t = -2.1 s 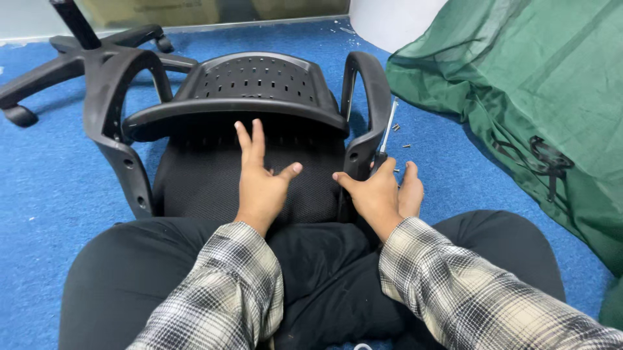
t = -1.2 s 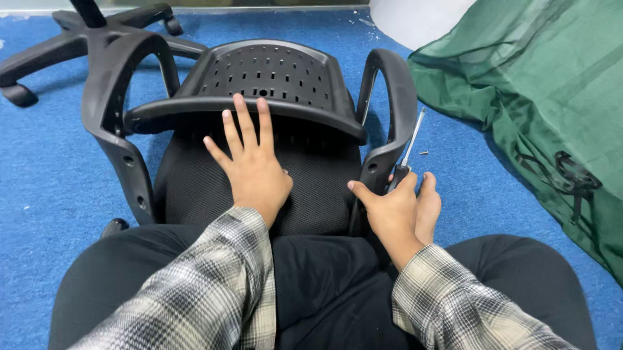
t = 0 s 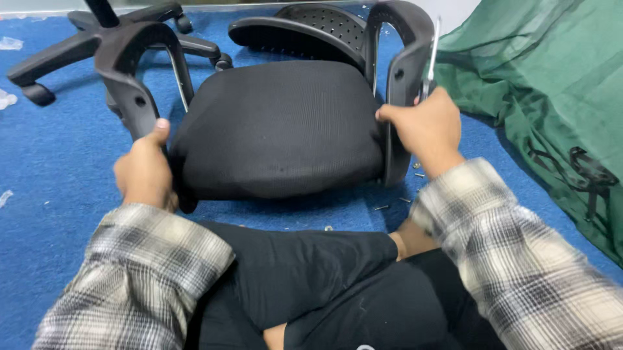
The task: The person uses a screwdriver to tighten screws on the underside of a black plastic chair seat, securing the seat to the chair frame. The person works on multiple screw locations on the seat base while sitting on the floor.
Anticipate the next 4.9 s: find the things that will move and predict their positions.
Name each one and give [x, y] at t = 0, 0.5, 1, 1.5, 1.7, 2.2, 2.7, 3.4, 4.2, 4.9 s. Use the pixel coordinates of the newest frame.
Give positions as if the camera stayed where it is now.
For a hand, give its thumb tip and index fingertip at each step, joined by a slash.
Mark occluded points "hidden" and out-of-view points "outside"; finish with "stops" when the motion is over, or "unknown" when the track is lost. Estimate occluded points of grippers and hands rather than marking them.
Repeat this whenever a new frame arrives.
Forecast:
black chair seat with armrests: [277, 128] [324, 50] [302, 53] [337, 61] [335, 45] [298, 71] [297, 68] [303, 62] [313, 57] [316, 48]
black-handled screwdriver: [428, 83] [591, 18] [537, 24] [484, 114] [495, 69] [456, 33] [334, 121] [276, 136] [277, 131] [298, 111]
brass screw: hidden hidden hidden hidden [203, 90] outside outside outside [172, 15] [182, 8]
left hand: [162, 130]/[156, 152] [91, 64]/[102, 27] [194, 104]/[144, 81] [222, 108]/[176, 90] [247, 95]/[182, 88] [230, 21]/outside [233, 70]/[178, 34] [225, 51]/outside [238, 67]/outside [246, 58]/outside
right hand: [385, 112]/[426, 109] outside [572, 9]/outside [485, 102]/[463, 85] [503, 54]/[477, 48] outside [322, 152]/[326, 134] [290, 148]/[260, 152] [292, 139]/[264, 179] [294, 136]/[322, 177]

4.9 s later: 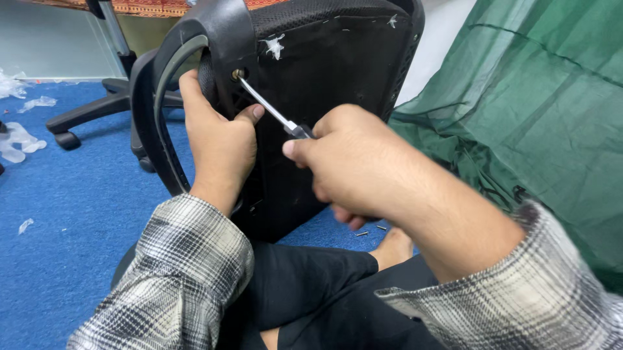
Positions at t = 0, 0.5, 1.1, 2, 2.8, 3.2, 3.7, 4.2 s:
black chair seat with armrests: [307, 102] [308, 105] [301, 105] [317, 99] [317, 111] [314, 110] stops
black-handled screwdriver: [297, 131] [309, 133] [292, 136] [313, 130] [324, 152] [319, 149] [319, 153] [312, 137]
brass screw: [237, 74] [241, 76] [239, 74] [258, 75] [260, 83] [259, 84] [257, 82] [254, 82]
left hand: [260, 107]/[215, 69] [261, 110]/[215, 68] [257, 108]/[213, 68] [271, 104]/[243, 52] [278, 109]/[247, 60] [275, 112]/[243, 57] [276, 107]/[246, 55] [280, 106]/[246, 60]
right hand: [294, 146]/[311, 176] [309, 156]/[317, 163] [294, 143]/[298, 181] [329, 121]/[302, 147] [335, 146]/[317, 180] [330, 137]/[299, 168] [338, 145]/[307, 172] [310, 141]/[332, 164]

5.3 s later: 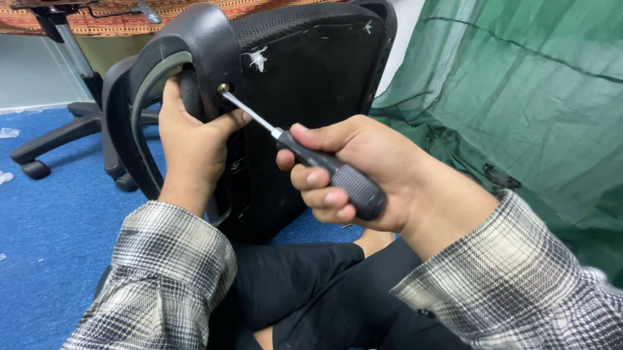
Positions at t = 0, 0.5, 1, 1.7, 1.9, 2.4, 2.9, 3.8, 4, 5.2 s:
black-handled screwdriver: [292, 146] [294, 150] [293, 138] [292, 144] [289, 142] [291, 146] [291, 148] [289, 143] [281, 137] [288, 146]
left hand: [250, 112]/[209, 64] [249, 112]/[206, 67] [246, 112]/[205, 66] [246, 114]/[196, 55] [245, 113]/[194, 53] [247, 117]/[194, 57] [248, 111]/[198, 48] [245, 111]/[188, 51] [249, 112]/[188, 52] [250, 116]/[191, 56]
right hand: [297, 125]/[288, 161] [290, 131]/[285, 170] [292, 166]/[318, 179] [307, 138]/[269, 166] [311, 149]/[286, 163] [297, 140]/[274, 175] [302, 152]/[285, 181] [297, 151]/[287, 180] [282, 151]/[289, 188] [300, 146]/[287, 182]

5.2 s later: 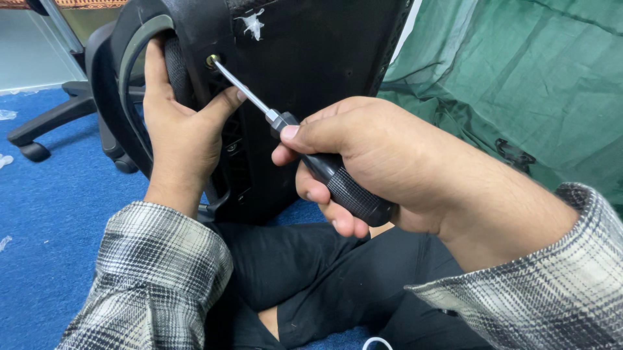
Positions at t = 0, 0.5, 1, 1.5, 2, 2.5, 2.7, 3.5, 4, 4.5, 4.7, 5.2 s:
left hand: [246, 93]/[178, 24] [244, 91]/[168, 24] [242, 86]/[160, 20] [241, 91]/[156, 22] [242, 94]/[164, 24] [250, 92]/[165, 21] [244, 92]/[168, 24] [239, 95]/[164, 22] [238, 92]/[168, 20] [240, 93]/[165, 24] [242, 91]/[160, 24] [243, 89]/[167, 17]
right hand: [300, 126]/[287, 166] [288, 130]/[293, 170] [296, 115]/[295, 148] [286, 132]/[286, 165] [293, 124]/[288, 158] [296, 122]/[282, 155] [297, 120]/[281, 153] [285, 127]/[252, 165] [289, 123]/[258, 162] [280, 114]/[260, 158] [281, 139]/[292, 168] [289, 134]/[279, 171]

